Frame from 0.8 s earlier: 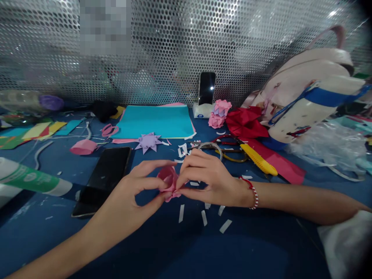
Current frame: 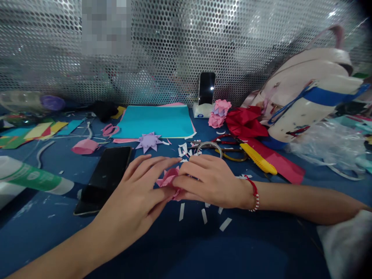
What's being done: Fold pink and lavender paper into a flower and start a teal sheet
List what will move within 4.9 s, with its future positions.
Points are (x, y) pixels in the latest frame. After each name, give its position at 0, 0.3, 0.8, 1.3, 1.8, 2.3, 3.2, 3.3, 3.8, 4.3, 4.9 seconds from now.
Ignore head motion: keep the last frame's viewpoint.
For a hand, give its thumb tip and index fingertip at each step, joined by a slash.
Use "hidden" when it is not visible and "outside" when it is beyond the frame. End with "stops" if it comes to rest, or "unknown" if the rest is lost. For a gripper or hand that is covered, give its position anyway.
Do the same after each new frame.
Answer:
pink paper flower cup: (171, 183) (172, 182) (171, 183) (166, 174) (168, 177) (171, 180) (169, 182) (170, 182) (168, 180) stops
left hand: (166, 192)/(176, 196) (167, 187)/(171, 192) (164, 181)/(168, 191) (155, 174)/(161, 179) (165, 182)/(172, 185) (167, 182)/(173, 190) (154, 181)/(169, 187) (161, 184)/(170, 186) (163, 185)/(168, 189) (164, 184)/(170, 189) (164, 185)/(171, 193)
right hand: (174, 194)/(177, 183) (176, 194)/(179, 190) (177, 191)/(175, 187) (179, 186)/(179, 185) (179, 185)/(181, 185) (179, 186)/(181, 188) (179, 182)/(176, 181) (178, 183)/(176, 181) (173, 209)/(173, 195) (170, 200)/(171, 193) (172, 190)/(177, 188)

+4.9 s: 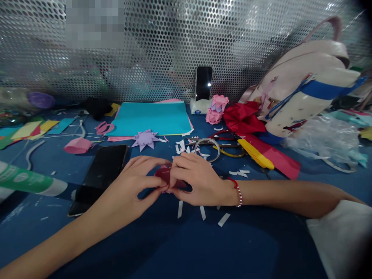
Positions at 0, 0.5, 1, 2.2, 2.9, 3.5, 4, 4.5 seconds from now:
left hand: (161, 183)/(168, 191) (167, 189)/(169, 189) (159, 184)/(164, 187) (161, 183)/(168, 187) (163, 186)/(169, 187) (147, 176)/(159, 183) (159, 181)/(167, 185) (161, 181)/(168, 187)
right hand: (169, 188)/(174, 185) (168, 186)/(172, 179) (177, 195)/(174, 184) (170, 184)/(175, 180) (169, 188)/(172, 185) (178, 199)/(173, 185) (171, 190)/(174, 185) (171, 187)/(172, 183)

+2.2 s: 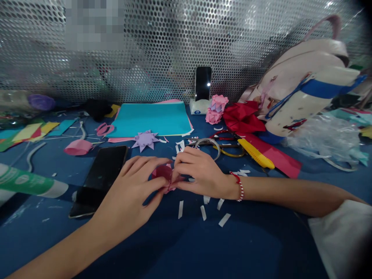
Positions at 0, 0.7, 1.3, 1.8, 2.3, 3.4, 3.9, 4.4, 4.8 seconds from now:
left hand: (161, 184)/(168, 188) (164, 186)/(169, 188) (148, 176)/(160, 183) (160, 181)/(167, 186) (161, 181)/(169, 188) (165, 183)/(164, 188) (164, 186)/(168, 189) (165, 184)/(164, 188) (163, 184)/(170, 189)
right hand: (170, 185)/(175, 181) (169, 188)/(172, 186) (179, 200)/(173, 185) (171, 190)/(174, 185) (171, 187)/(172, 184) (173, 191)/(170, 174) (174, 192)/(173, 188) (173, 188)/(171, 183) (173, 184)/(174, 181)

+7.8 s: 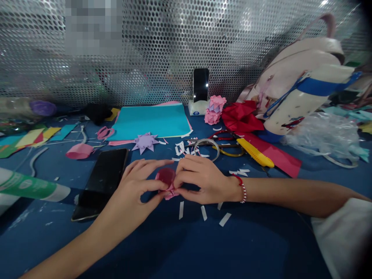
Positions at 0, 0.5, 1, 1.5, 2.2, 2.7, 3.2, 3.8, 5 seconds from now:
pink paper flower cup: (167, 184) (166, 187) (164, 179) (166, 180) (168, 181) (171, 178) (172, 179) (162, 164) (163, 175)
left hand: (166, 187)/(172, 194) (169, 190)/(165, 198) (160, 175)/(157, 187) unknown
right hand: (175, 189)/(178, 189) (175, 190)/(179, 191) (187, 161)/(182, 162) (180, 173)/(174, 162) (177, 185)/(172, 173) (177, 182)/(176, 176) (177, 181)/(176, 176) (176, 168)/(176, 159) (176, 175)/(171, 168)

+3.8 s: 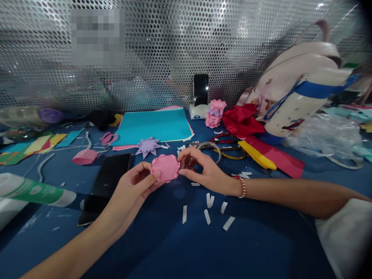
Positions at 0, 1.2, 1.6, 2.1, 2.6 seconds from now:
pink paper flower cup: (166, 168) (167, 179) (167, 186) (167, 193) (174, 187)
left hand: (162, 169)/(158, 170) (159, 182)/(167, 173) (166, 204)/(170, 166) (166, 199)/(175, 183) (163, 195)/(168, 192)
right hand: (179, 172)/(179, 163) (180, 179)/(174, 172) (182, 180)/(178, 185) (182, 192)/(175, 190) (181, 188)/(178, 189)

